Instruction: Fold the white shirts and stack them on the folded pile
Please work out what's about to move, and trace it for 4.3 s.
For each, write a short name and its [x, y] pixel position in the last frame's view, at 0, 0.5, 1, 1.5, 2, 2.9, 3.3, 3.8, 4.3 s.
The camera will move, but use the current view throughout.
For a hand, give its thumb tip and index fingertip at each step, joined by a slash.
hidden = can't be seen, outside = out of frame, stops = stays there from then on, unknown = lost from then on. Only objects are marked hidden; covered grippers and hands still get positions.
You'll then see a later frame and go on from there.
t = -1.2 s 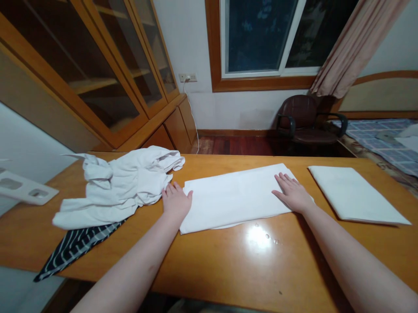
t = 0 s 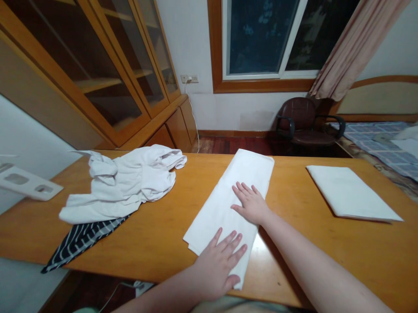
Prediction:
folded white shirt: [235, 204] [234, 202] [241, 196] [242, 184] [244, 181] [245, 182] [244, 182] [247, 180] [247, 182]
left hand: [239, 284]/[247, 247] [228, 269]/[244, 254] [209, 204]/[217, 200] [220, 185]/[216, 173] [228, 195]/[228, 183] [230, 199]/[230, 188] [229, 191]/[227, 187] [232, 212]/[236, 199] [231, 201]/[220, 207]
right hand: [232, 206]/[234, 187] [236, 206]/[233, 190] [238, 206]/[233, 199] [250, 191]/[249, 191] [263, 186]/[261, 188] [258, 183]/[262, 193] [262, 183]/[262, 192] [277, 183]/[275, 193] [281, 189]/[277, 194]

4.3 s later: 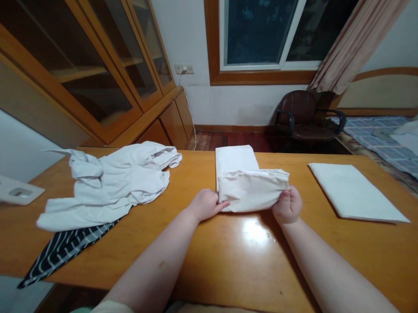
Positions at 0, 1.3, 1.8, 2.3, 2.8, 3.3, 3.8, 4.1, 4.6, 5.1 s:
folded white shirt: [247, 183] [239, 182] [239, 182] [235, 190] [235, 190] [235, 190] [235, 190] [235, 190] [234, 186] [234, 194]
left hand: [229, 203]/[218, 210] [223, 191]/[223, 179] [237, 201]/[233, 184] [225, 194]/[225, 185] [220, 186]/[224, 184] [219, 186]/[221, 187] stops
right hand: [284, 192]/[279, 196] [261, 184]/[260, 190] [261, 184]/[260, 185] [257, 188]/[258, 194] [257, 183]/[259, 191] [257, 184]/[258, 190] [226, 229]/[218, 214] [222, 238]/[215, 211] [241, 198]/[245, 182] [238, 200]/[238, 186]

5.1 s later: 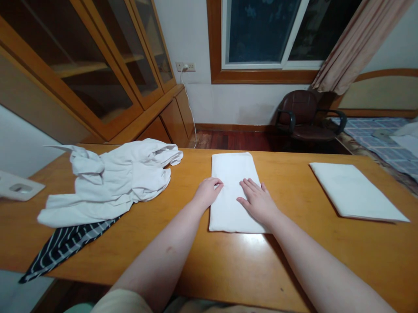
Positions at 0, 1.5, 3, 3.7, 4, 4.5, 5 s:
folded white shirt: [235, 192] [236, 192] [238, 189] [232, 177] [233, 175] [234, 180] [233, 182]
left hand: [222, 186]/[223, 186] [217, 206]/[214, 188] [223, 198]/[227, 192] [215, 183]/[213, 181] [219, 186]/[216, 177] [216, 179]/[211, 177] [216, 181]/[213, 169]
right hand: [239, 198]/[240, 184] [244, 193]/[241, 182] [250, 188]/[244, 184] [248, 189]/[247, 191] [252, 182]/[249, 185] [253, 182]/[257, 177] [254, 186]/[252, 174]

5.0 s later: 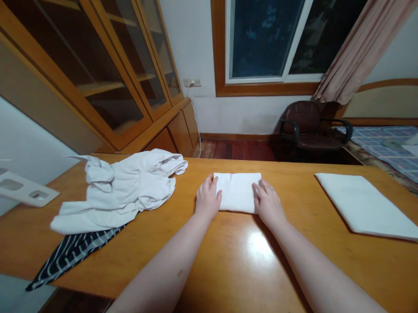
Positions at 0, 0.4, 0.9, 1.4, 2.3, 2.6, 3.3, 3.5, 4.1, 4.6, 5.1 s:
left hand: [220, 191]/[218, 179] [242, 192]/[236, 177] [237, 191]/[236, 178] [230, 185]/[225, 173] [219, 178]/[218, 175] [219, 178]/[218, 176] [243, 189]/[238, 177] [239, 188]/[238, 178] [219, 182]/[214, 175] [225, 186]/[228, 179] [235, 197]/[233, 183]
right hand: [258, 197]/[256, 185] [258, 199]/[254, 190] [236, 188]/[236, 178] [244, 186]/[252, 176] [262, 180]/[261, 182] [264, 181]/[263, 183] [262, 179]/[263, 176] [241, 187]/[243, 177] [244, 187]/[249, 177] [246, 186]/[248, 177] [249, 186]/[250, 176]

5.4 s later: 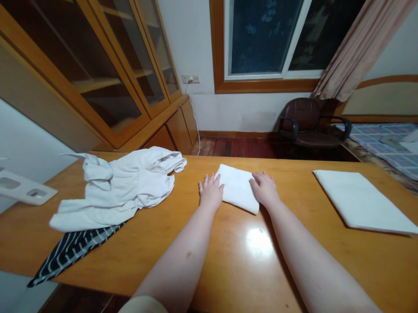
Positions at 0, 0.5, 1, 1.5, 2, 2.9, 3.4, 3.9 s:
folded white shirt: [237, 188] [234, 192] [235, 198] [236, 194] [235, 180] [231, 172] [228, 180] [228, 180]
left hand: [222, 185]/[219, 175] [209, 180]/[195, 173] [207, 178]/[198, 174] [208, 177]/[200, 171] [226, 183]/[232, 180] [224, 184]/[222, 170] [210, 174]/[214, 169] [207, 174]/[211, 169]
right hand: [252, 179]/[252, 175] [254, 180]/[255, 179] [246, 188]/[250, 193] [250, 189]/[247, 187] [251, 182]/[247, 179] [255, 177]/[250, 172] [249, 182]/[244, 179] [248, 181]/[245, 177]

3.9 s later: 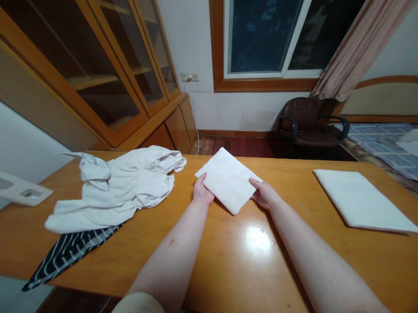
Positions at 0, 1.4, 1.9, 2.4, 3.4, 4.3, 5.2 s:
folded white shirt: [229, 180] hidden hidden [366, 194] [359, 192] [374, 195] [377, 193]
left hand: [207, 173]/[211, 168] [217, 177]/[217, 175] [217, 177]/[218, 175] [218, 177]/[218, 175] [219, 177]/[220, 175] [219, 178]/[220, 176] [165, 180]/[141, 175]

